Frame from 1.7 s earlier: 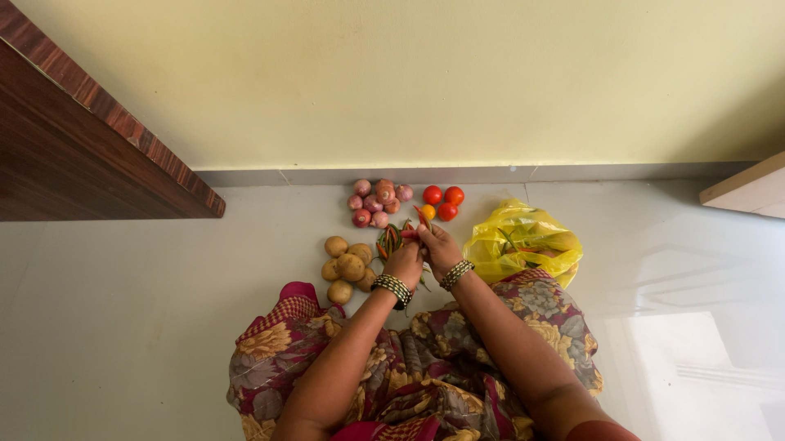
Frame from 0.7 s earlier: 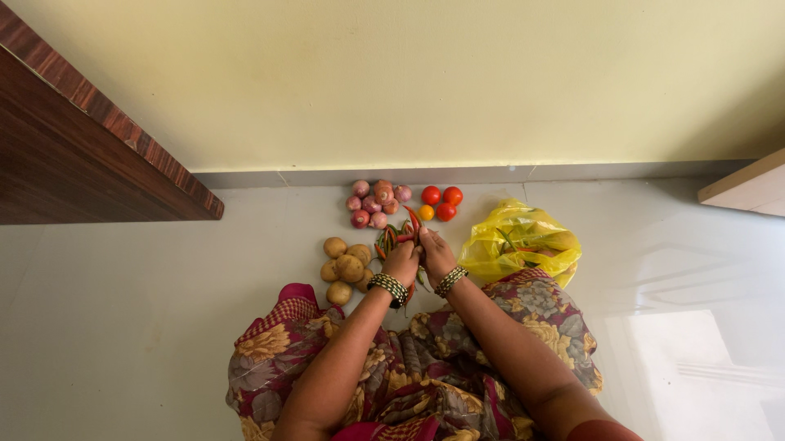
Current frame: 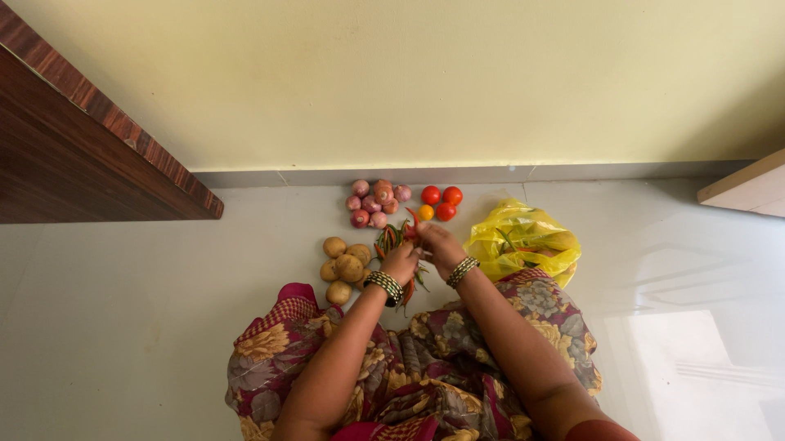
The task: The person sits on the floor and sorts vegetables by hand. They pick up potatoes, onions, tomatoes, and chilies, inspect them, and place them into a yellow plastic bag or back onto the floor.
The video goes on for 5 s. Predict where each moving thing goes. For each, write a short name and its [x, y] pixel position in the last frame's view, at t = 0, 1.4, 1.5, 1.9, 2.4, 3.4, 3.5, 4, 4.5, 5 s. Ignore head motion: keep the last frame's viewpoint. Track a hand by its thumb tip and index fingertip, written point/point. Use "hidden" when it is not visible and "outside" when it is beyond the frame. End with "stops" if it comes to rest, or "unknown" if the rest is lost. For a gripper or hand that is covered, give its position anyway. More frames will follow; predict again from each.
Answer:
red chili pepper: [413, 224] [416, 223] [418, 223] [440, 241] [413, 222] [417, 226] [419, 226] [439, 242] [420, 227] [439, 243]
left hand: [420, 250]/[419, 259] [416, 248]/[423, 245] [421, 247]/[423, 251] [435, 263]/[431, 273] [419, 246]/[417, 255] [417, 251]/[423, 253] [421, 251]/[422, 258] [432, 264]/[428, 272] [421, 252]/[422, 258] [432, 265]/[428, 277]
right hand: [421, 224]/[412, 231] [412, 236]/[405, 238] [416, 232]/[407, 236] [443, 212]/[436, 220] [420, 229]/[408, 236] [413, 237]/[405, 242] [417, 234]/[407, 240] [447, 212]/[439, 215] [416, 233]/[407, 241] [446, 213]/[436, 218]

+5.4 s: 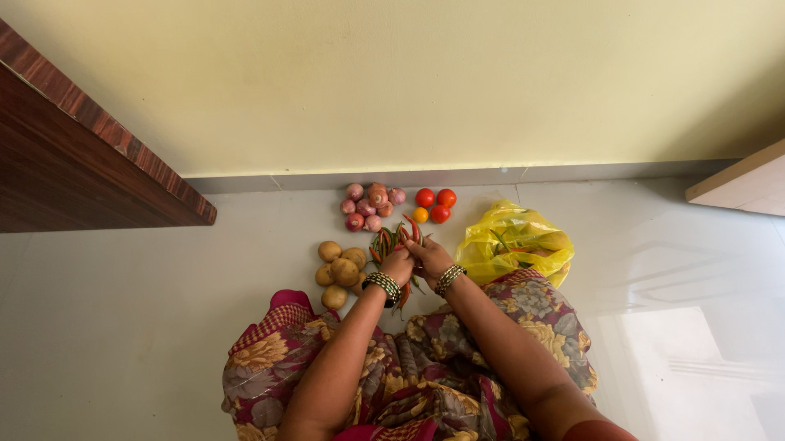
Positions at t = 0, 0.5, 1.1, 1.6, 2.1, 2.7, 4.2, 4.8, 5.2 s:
red chili pepper: [415, 230] [438, 247] [420, 234] [424, 241] [415, 238] [406, 229] [423, 252] [419, 244] [419, 244]
left hand: [412, 256]/[417, 258] [431, 272]/[426, 281] [419, 259]/[419, 264] [421, 263]/[418, 275] [419, 257]/[417, 266] [409, 256]/[417, 252] [419, 271]/[412, 280] [398, 268]/[388, 277] [403, 271]/[390, 277]
right hand: [409, 240]/[405, 244] [440, 216]/[434, 224] [416, 235]/[411, 241] [446, 215]/[436, 218] [424, 232]/[412, 236] [414, 237]/[412, 237] [435, 219]/[429, 224] [484, 247]/[495, 230] [497, 234]/[498, 234]

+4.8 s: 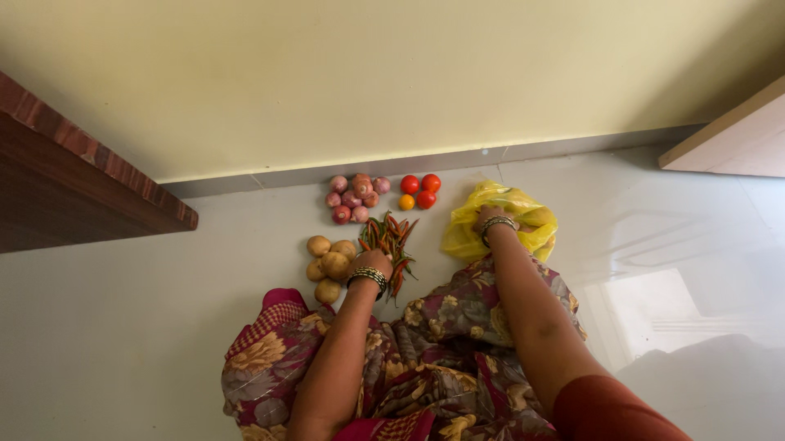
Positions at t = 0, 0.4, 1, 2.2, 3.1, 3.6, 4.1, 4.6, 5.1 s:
green chili pepper: hidden hidden [491, 194] [410, 211] [408, 209] [404, 216] [411, 225] [396, 213] [412, 228]
left hand: [389, 256]/[380, 266] [394, 259]/[382, 266] [396, 257]/[384, 263] [412, 228]/[413, 231] [410, 233]/[414, 242] [406, 232]/[413, 242] [414, 241]/[418, 250] [400, 230]/[407, 240] [415, 242]/[417, 254]
right hand: [472, 229]/[482, 211] [484, 216]/[485, 216] [510, 183]/[505, 178] [419, 197]/[402, 191] [407, 214]/[397, 225] [426, 193]/[418, 196] [410, 213]/[405, 224] [409, 207]/[405, 210] [412, 207]/[407, 218]

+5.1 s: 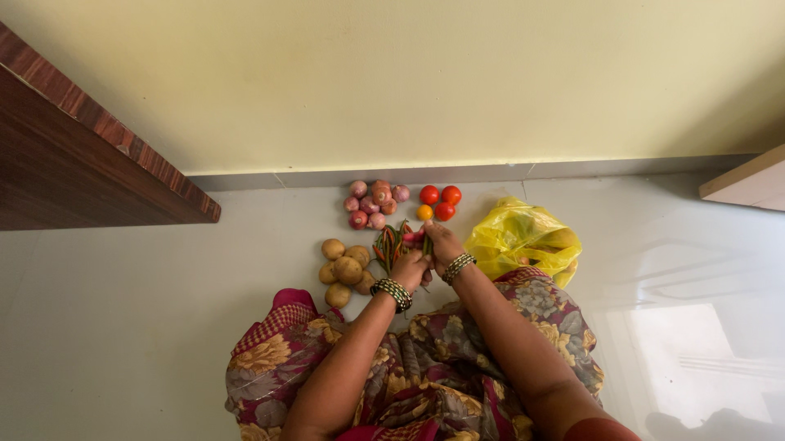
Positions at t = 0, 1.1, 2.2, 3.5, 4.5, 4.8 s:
left hand: [429, 256]/[430, 268] [430, 258]/[431, 270] [428, 253]/[431, 265] [409, 270]/[398, 273] [389, 224]/[396, 216] [376, 224]/[382, 220]
right hand: [429, 221]/[423, 232] [434, 216]/[427, 225] [447, 208]/[435, 213] [502, 253]/[511, 239] [396, 244]/[395, 216] [385, 259]/[383, 227]

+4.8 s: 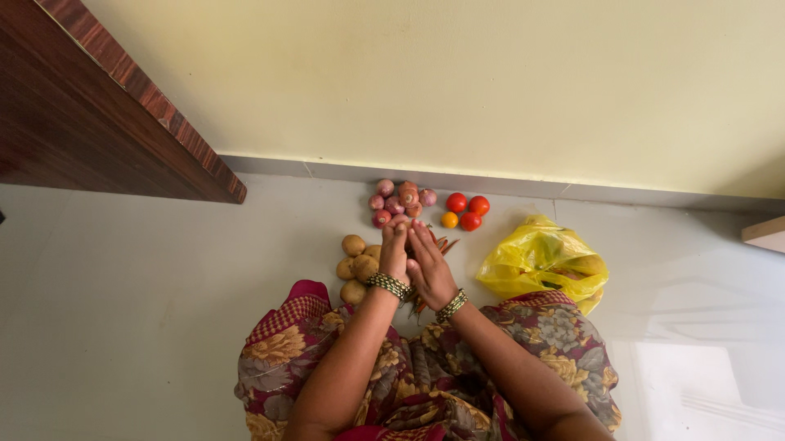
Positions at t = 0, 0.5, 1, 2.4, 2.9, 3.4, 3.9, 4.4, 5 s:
brown potato: [408, 244] [450, 253] [417, 244] [434, 245] [418, 241] [439, 250] [415, 242] [440, 249] [412, 245]
left hand: [401, 224]/[406, 221] [458, 268]/[447, 233] [408, 224]/[421, 225] [429, 229]/[439, 230] [407, 225]/[416, 223] [432, 232]/[444, 234] [401, 222]/[412, 219] [435, 233]/[445, 232] [399, 221]/[409, 216]
right hand: [408, 261]/[410, 228] [457, 223]/[436, 223] [414, 253]/[420, 220] [434, 236]/[440, 207] [416, 255]/[422, 220] [446, 233]/[447, 205] [411, 260]/[421, 222] [445, 233]/[449, 206] [409, 265]/[418, 226]

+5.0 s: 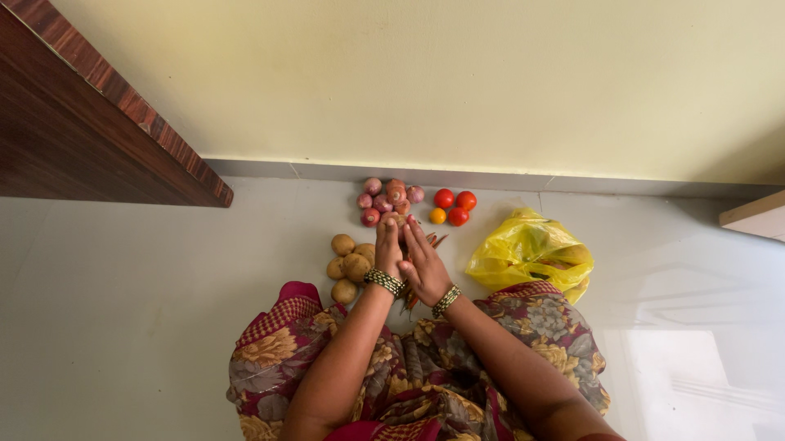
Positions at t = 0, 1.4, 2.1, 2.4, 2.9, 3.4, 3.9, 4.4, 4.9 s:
brown potato: [402, 243] [419, 237] [403, 242] [418, 237] [424, 244] [413, 239] [423, 243] [417, 240] [424, 243]
left hand: [388, 220]/[398, 214] [412, 224]/[425, 222] [389, 218]/[400, 212] [403, 226]/[421, 216] [420, 226]/[424, 224] [404, 223]/[413, 220] [419, 226]/[421, 224] [410, 224]/[419, 220] [421, 228]/[422, 227]
right hand: [400, 262]/[407, 224] [422, 241]/[430, 208] [400, 264]/[406, 226] [419, 241]/[424, 213] [427, 234]/[426, 212] [412, 250]/[420, 215] [425, 235]/[430, 207] [415, 245]/[424, 211] [427, 235]/[434, 206]

